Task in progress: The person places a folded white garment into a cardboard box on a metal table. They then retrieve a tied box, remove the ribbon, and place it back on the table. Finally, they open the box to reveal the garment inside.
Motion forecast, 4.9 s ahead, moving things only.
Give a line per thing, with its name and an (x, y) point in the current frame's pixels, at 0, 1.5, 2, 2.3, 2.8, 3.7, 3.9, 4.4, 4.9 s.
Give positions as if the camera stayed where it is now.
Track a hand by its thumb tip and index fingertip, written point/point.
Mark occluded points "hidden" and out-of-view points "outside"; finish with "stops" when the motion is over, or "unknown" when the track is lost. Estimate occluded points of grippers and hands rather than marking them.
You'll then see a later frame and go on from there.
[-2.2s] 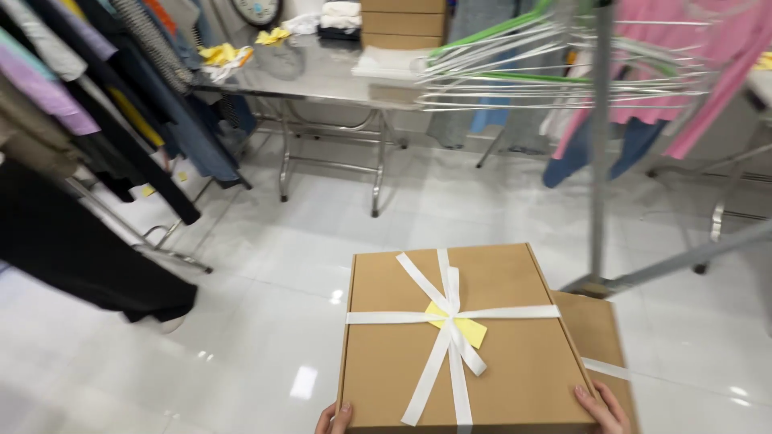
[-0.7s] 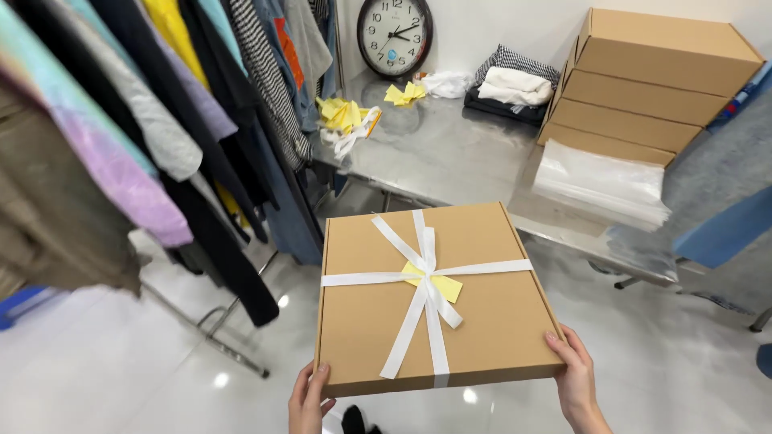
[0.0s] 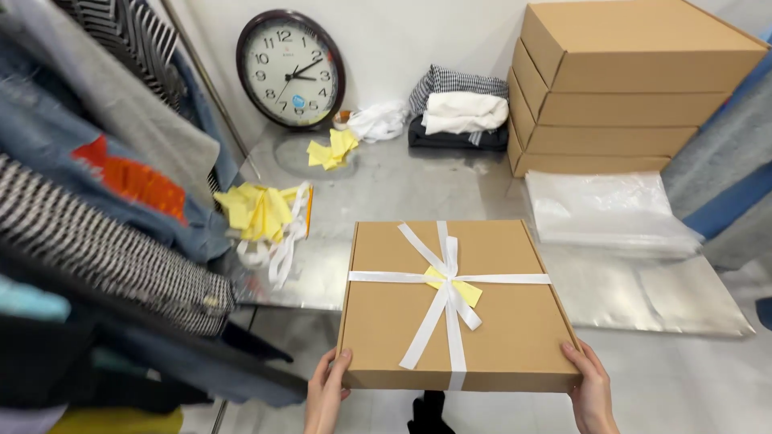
brown cardboard box: (451, 304) (442, 214) stops
white ribbon: (449, 281) (440, 196) (440, 196) (440, 196) (440, 196) (437, 192) (435, 200) (439, 191) (441, 208)
yellow paper note: (455, 287) (425, 208) (336, 177) (330, 145) (336, 149) (336, 149) hidden hidden hidden
left hand: (345, 353)/(348, 349) (409, 195)/(406, 202) (321, 184)/(316, 189) (322, 155)/(321, 160) (349, 174)/(349, 171) (345, 190)/(345, 190) (343, 247)/(343, 246) (422, 197)/(425, 198) (438, 213)/(435, 212)
right hand: (567, 347)/(559, 337) (485, 202)/(482, 201) (458, 194)/(455, 194) (471, 198)/(470, 197) (493, 206)/(492, 204) (472, 210)/(470, 211) (444, 214)/(448, 205) (474, 243)/(495, 251) (490, 212)/(492, 222)

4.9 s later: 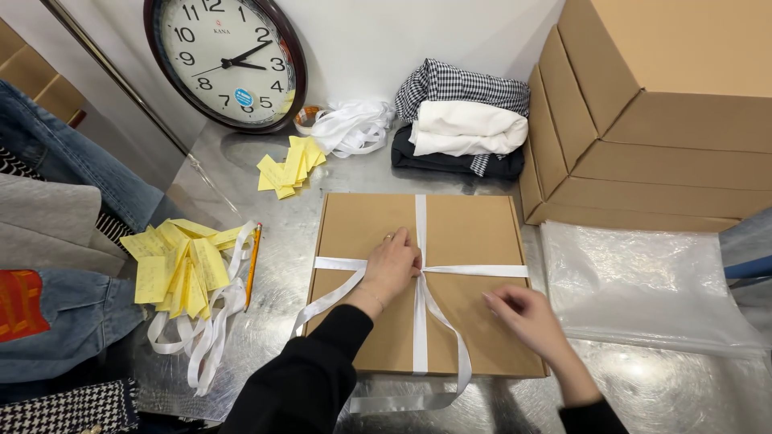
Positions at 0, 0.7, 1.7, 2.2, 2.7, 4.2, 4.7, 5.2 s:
white ribbon: (422, 270) (416, 270) (422, 271) (436, 273) (433, 272) (410, 270) (402, 263) (413, 262)
left hand: (419, 271)/(414, 270) (409, 274)/(406, 272) (395, 278)/(392, 277) (435, 270)/(429, 265) (436, 273)/(432, 270) (293, 275)/(263, 261) (424, 318)/(416, 318) (233, 386)/(228, 383)
right hand: (486, 297)/(487, 310) (424, 278)/(422, 274) (431, 268)/(437, 268) (442, 276)/(442, 267) (438, 276)/(441, 273) (548, 312)/(561, 332) (432, 242)/(451, 249) (581, 148)/(572, 133)

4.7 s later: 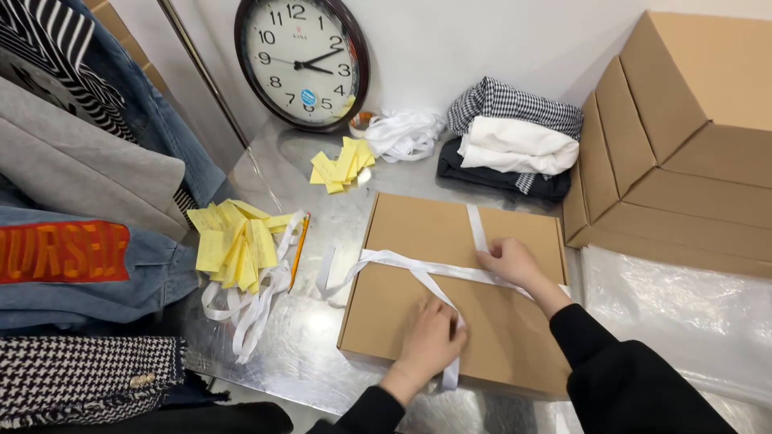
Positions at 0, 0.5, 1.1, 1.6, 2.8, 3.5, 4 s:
white ribbon: (446, 270) (463, 268) (469, 271) (494, 202) (475, 202) (550, 157) (521, 137)
left hand: (464, 327)/(454, 326) (268, 366)/(263, 363) (391, 309)/(377, 278) (479, 209)/(495, 208) (414, 99)/(448, 120) (523, 119)/(515, 171) (487, 95)/(469, 134)
right hand: (477, 253)/(495, 263) (652, 175)/(643, 159) (465, 277)/(467, 269) (505, 183)/(500, 187) (524, 236)/(527, 270) (594, 120)/(597, 148) (551, 120)/(529, 136)

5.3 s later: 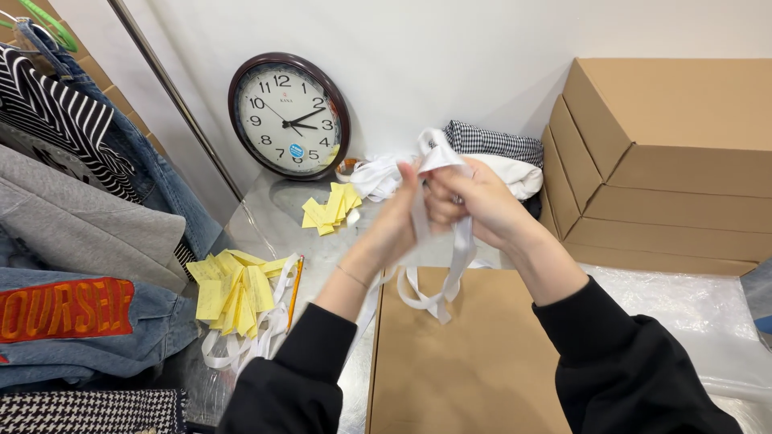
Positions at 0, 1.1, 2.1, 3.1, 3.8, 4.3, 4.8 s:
white ribbon: (444, 211) (428, 244) (435, 252) (385, 220) (404, 165) (389, 160) (382, 160)
left hand: (404, 158)/(460, 176) (455, 209)/(447, 225) (441, 295)/(379, 219) (372, 184)/(383, 190) (415, 166)/(408, 155) (394, 154)/(383, 154) (380, 185)/(379, 186)
right hand: (429, 164)/(441, 186) (428, 282)/(446, 164) (437, 220)/(446, 253) (397, 206)/(384, 218) (436, 222)/(435, 217) (442, 221)/(440, 224) (525, 286)/(519, 284)

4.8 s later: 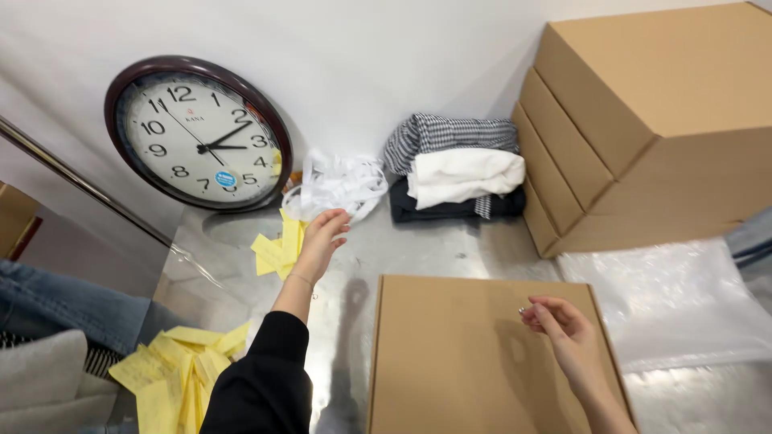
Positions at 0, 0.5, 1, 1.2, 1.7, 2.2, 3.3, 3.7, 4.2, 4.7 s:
brown cardboard box: (492, 359) (484, 391) (458, 361) (446, 348) (443, 350) (442, 372) (414, 271) (405, 276) (409, 290) (398, 371)
folded white garment in clear plastic bag: hidden hidden hidden hidden hidden hidden (430, 351) (530, 371) outside outside
left hand: (347, 214)/(345, 213) (381, 366)/(370, 354) outside outside outside outside (290, 247)/(271, 203) (286, 257)/(261, 222) (290, 309)/(269, 296) (283, 417)/(294, 408)
right hand: (540, 308)/(531, 303) (612, 403)/(626, 372) (589, 381)/(576, 377) (568, 351)/(555, 353) (572, 340)/(560, 348) (564, 355)/(564, 358) (466, 326)/(501, 317) (590, 336)/(575, 347) outside (711, 383)/(679, 364)

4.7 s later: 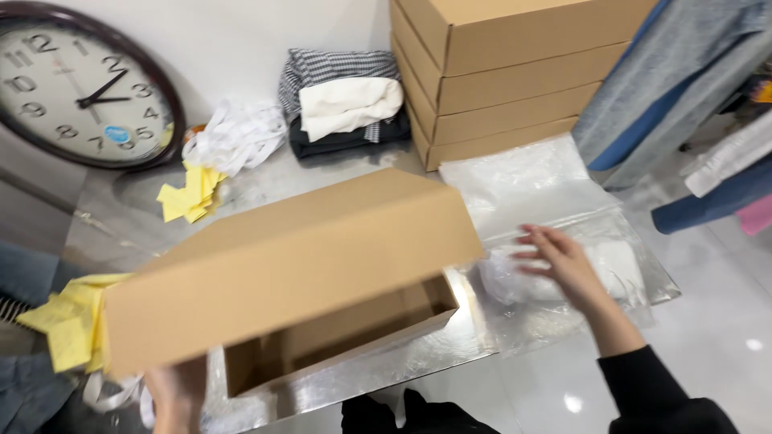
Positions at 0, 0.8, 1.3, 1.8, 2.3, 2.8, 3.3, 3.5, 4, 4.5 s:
brown cardboard box: (308, 283) (355, 296) (328, 270) (281, 208) (268, 209) (307, 265) (324, 251) (322, 245) outside outside
left hand: (179, 314)/(189, 307) (263, 398)/(254, 388) (119, 394)/(133, 332) (116, 286)/(110, 254) (25, 231)/(121, 206) (150, 356)/(138, 307) (236, 350)/(248, 337) (243, 362)/(243, 346) (319, 131)/(308, 102) outside
right hand: (534, 234)/(521, 229) (467, 306)/(479, 328) (508, 208)/(479, 175) (422, 138)/(412, 127) (428, 106)/(406, 89) (455, 217)/(459, 171) (438, 255)/(433, 253) (444, 252)/(435, 242) (699, 20)/(673, 1) outside

